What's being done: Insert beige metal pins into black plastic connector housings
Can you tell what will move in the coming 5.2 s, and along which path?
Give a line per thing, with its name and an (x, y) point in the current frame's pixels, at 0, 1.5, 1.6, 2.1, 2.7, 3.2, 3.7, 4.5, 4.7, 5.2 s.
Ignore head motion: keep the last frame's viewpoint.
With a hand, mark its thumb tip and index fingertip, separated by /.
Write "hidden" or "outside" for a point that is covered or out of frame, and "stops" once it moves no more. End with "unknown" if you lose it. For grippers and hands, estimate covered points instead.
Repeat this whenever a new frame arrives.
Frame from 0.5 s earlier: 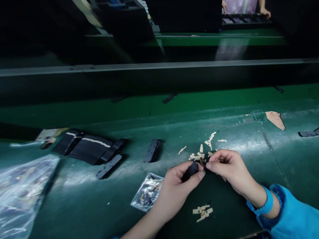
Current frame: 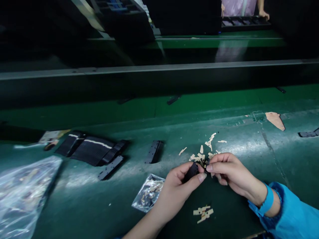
black plastic connector housing: (192, 172) (201, 166) (202, 166) stops
left hand: (206, 173)/(204, 175) (206, 173)/(203, 152) (207, 175)/(205, 152) (207, 175)/(206, 154) stops
right hand: (204, 170)/(209, 172) (208, 163)/(211, 164) (208, 163)/(211, 166) stops

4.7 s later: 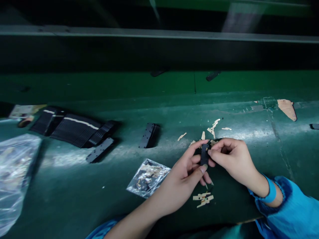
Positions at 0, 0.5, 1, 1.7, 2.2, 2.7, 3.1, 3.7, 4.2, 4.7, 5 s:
left hand: (207, 165)/(209, 143) (207, 165)/(209, 143) (207, 166)/(209, 144) (203, 160)/(205, 146) (203, 163)/(208, 148) (201, 164)/(208, 147) (200, 165)/(208, 149) (201, 165)/(210, 150) (202, 167)/(215, 150) (203, 163)/(208, 143) (204, 162)/(209, 142)
right hand: (211, 153)/(211, 156) (209, 152)/(211, 156) (210, 154)/(213, 157) (210, 154)/(208, 153) (210, 154)/(210, 159) (211, 155)/(211, 163) (212, 155)/(213, 165) (212, 155)/(212, 160) (215, 156)/(215, 160) (213, 155)/(211, 157) (213, 155)/(212, 157)

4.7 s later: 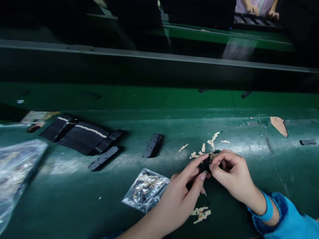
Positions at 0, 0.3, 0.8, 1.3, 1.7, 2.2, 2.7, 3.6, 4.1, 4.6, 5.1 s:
black plastic connector housing: (204, 165) (205, 165) (205, 166) (206, 166) (206, 169) (204, 168) (206, 174) (204, 170) (206, 168) (251, 155) (283, 146)
left hand: (203, 174)/(208, 155) (203, 174)/(209, 154) (206, 174)/(210, 157) (204, 173)/(208, 154) (207, 170)/(215, 162) (202, 172)/(210, 155) (205, 175)/(207, 174) (204, 170)/(205, 163) (200, 170)/(200, 157) (200, 164)/(197, 147) (196, 163)/(199, 161)
right hand: (213, 167)/(211, 169) (212, 167)/(212, 169) (212, 166)/(214, 169) (206, 174)/(214, 177) (205, 172)/(211, 176) (209, 173)/(214, 169) (212, 167)/(215, 169) (201, 180)/(208, 170) (206, 176)/(211, 170) (251, 150)/(252, 152) (223, 181)/(222, 181)

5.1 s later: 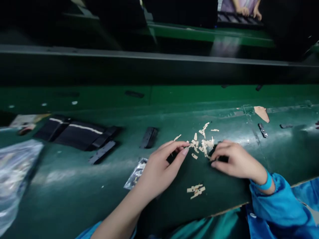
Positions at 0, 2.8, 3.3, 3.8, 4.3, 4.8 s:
small beige and gold pin strip: hidden hidden hidden (210, 153) (201, 158) (209, 151)

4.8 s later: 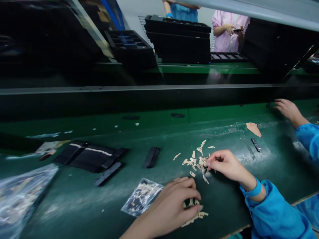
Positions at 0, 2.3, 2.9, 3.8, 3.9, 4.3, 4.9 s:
small beige and gold pin strip: (206, 166) (197, 174) (197, 180) (192, 175) (194, 177) (196, 179) (194, 174)
left hand: (199, 203)/(202, 200) (191, 177)/(191, 181) (193, 179)/(194, 184) (190, 178)/(193, 181) (191, 179)/(194, 184) (193, 183)/(196, 185) (186, 177)/(191, 180)
right hand: (207, 165)/(206, 168) (197, 179)/(195, 183) (199, 180)/(198, 184) (197, 178)/(194, 180) (198, 178)/(195, 181) (200, 179)/(198, 186) (207, 169)/(203, 175)

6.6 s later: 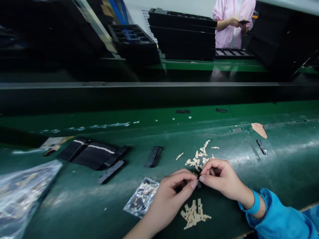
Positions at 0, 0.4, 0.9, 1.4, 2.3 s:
small beige and gold pin strip: (198, 180) (199, 177) (197, 178) (197, 179) (208, 166)
right hand: (198, 179)/(201, 178) (197, 177)/(202, 178) (194, 185)/(200, 183) (192, 184)/(197, 182) (206, 167)/(209, 169)

